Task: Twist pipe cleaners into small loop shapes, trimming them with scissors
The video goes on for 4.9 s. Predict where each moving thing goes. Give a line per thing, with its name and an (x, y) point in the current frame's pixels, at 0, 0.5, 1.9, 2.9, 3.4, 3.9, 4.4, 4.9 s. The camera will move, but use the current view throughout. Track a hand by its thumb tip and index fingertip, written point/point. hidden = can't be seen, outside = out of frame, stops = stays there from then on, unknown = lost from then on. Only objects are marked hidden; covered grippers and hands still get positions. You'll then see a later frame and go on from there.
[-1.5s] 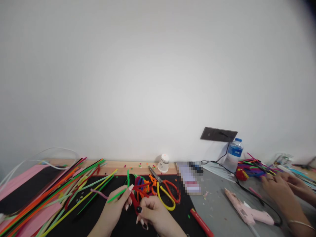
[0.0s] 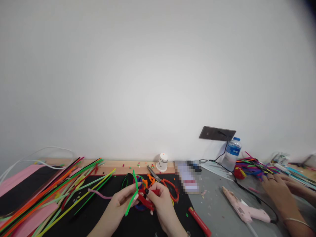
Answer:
red and green pipe cleaner bundle: (139, 196) (138, 198) (138, 204) (139, 209) (139, 202) (141, 204) (133, 189) (139, 191)
left hand: (138, 196)/(142, 185) (135, 189)/(142, 190) (140, 195)/(141, 192) (141, 196)/(134, 211) (138, 191)/(132, 205) (141, 196)/(134, 208) (134, 188)/(132, 195) (136, 192)/(130, 206)
right hand: (146, 191)/(150, 195) (144, 191)/(150, 197) (143, 192)/(148, 197) (144, 191)/(149, 197) (146, 189)/(150, 197) (151, 188)/(155, 197) (140, 206)/(140, 212) (151, 192)/(152, 202)

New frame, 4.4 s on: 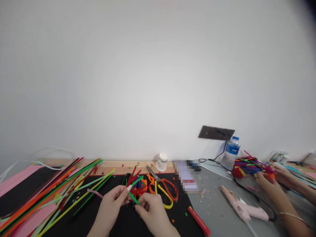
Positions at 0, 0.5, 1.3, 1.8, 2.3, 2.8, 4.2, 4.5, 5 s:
red and green pipe cleaner bundle: (132, 188) (138, 190) (134, 184) (139, 189) (138, 193) stops
left hand: (133, 187)/(131, 195) (135, 191)/(129, 205) (131, 185)/(126, 199) (139, 193)/(138, 199) (142, 199)/(141, 201) (141, 197)/(141, 202) (143, 200)/(141, 205) stops
right hand: (139, 205)/(139, 211) (150, 191)/(151, 201) (147, 187)/(147, 194) (145, 190)/(149, 194) (142, 194)/(147, 196) (146, 190)/(149, 194) (148, 192)/(150, 197) (147, 190)/(150, 196) (148, 187)/(151, 196)

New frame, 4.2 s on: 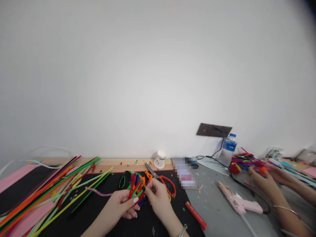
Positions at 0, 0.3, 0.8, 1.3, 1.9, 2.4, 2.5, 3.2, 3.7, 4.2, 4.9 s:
red and green pipe cleaner bundle: (137, 192) (137, 190) (137, 191) (139, 201) (134, 191) (136, 191) (136, 192) (137, 196) (136, 208) stops
left hand: (141, 196)/(139, 201) (142, 196)/(139, 201) (141, 195)/(141, 201) (143, 202)/(138, 210) (136, 189)/(135, 196) (140, 195)/(140, 198) (140, 195)/(141, 201) (140, 197)/(140, 207) (143, 205)/(141, 218) (144, 208)/(140, 222) (145, 205)/(140, 219)
right hand: (146, 188)/(148, 193) (145, 187)/(148, 192) (145, 184)/(149, 192) (143, 190)/(144, 188) (143, 186)/(144, 189) (141, 187)/(144, 193) (141, 186)/(144, 194) (138, 193)/(142, 198) (138, 200)/(142, 202) (139, 199)/(142, 202) (139, 198)/(139, 201)

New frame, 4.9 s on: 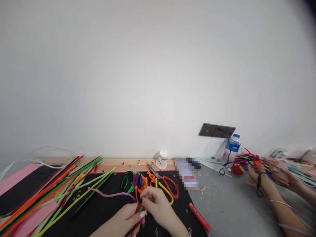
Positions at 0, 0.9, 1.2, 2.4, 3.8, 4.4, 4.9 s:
red and green pipe cleaner bundle: (138, 211) (138, 208) (137, 209) (140, 199) (138, 207) (139, 202) (136, 214)
left hand: (149, 208)/(143, 222) (147, 208)/(143, 214) (146, 206)/(141, 217) (145, 202)/(142, 208) (143, 197)/(144, 209) (139, 193)/(137, 210) (143, 207)/(145, 212)
right hand: (142, 200)/(142, 203) (144, 200)/(146, 203) (144, 200)/(144, 200) (148, 191)/(150, 193) (145, 195)/(146, 200) (147, 193)/(148, 201) (142, 201)/(141, 206)

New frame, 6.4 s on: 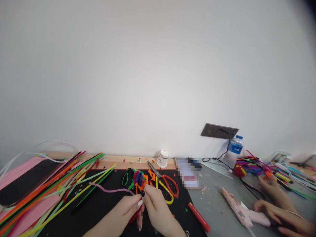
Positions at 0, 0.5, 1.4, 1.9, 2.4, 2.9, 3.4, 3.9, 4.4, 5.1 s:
red and green pipe cleaner bundle: (137, 211) (130, 222) (134, 212) (128, 213) hidden hidden hidden (131, 215) (124, 217) (131, 203)
left hand: (143, 198)/(141, 219) (142, 205)/(136, 222) (141, 198)/(138, 215) (139, 202)/(133, 213) (139, 202)/(139, 213) (135, 206)/(140, 208) (139, 203)/(139, 214) (142, 202)/(135, 217) (136, 206)/(130, 219) (140, 190)/(140, 202)
right hand: (146, 194)/(145, 206) (144, 201)/(146, 214) (144, 193)/(146, 201) (143, 196)/(144, 205) (146, 195)/(148, 202) unknown

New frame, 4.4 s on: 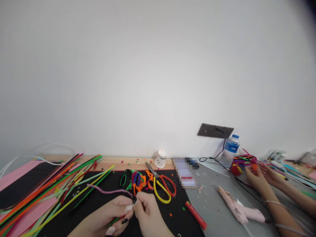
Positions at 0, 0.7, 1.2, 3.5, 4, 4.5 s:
red and green pipe cleaner bundle: (121, 217) (128, 203) (126, 197) (121, 186) (123, 187) (127, 191)
scissors with red and yellow handles: (160, 182) (160, 182) (159, 182) (144, 195) stops
left hand: (133, 205)/(126, 218) (137, 190)/(137, 201) (131, 181)/(135, 191) (125, 179)/(124, 185) (127, 181)/(127, 187) (130, 183)/(131, 179)
right hand: (135, 200)/(141, 214) (160, 178)/(159, 182) (165, 190)/(163, 180) (145, 207)/(149, 198) (143, 207)/(148, 200) (143, 202)/(146, 200)

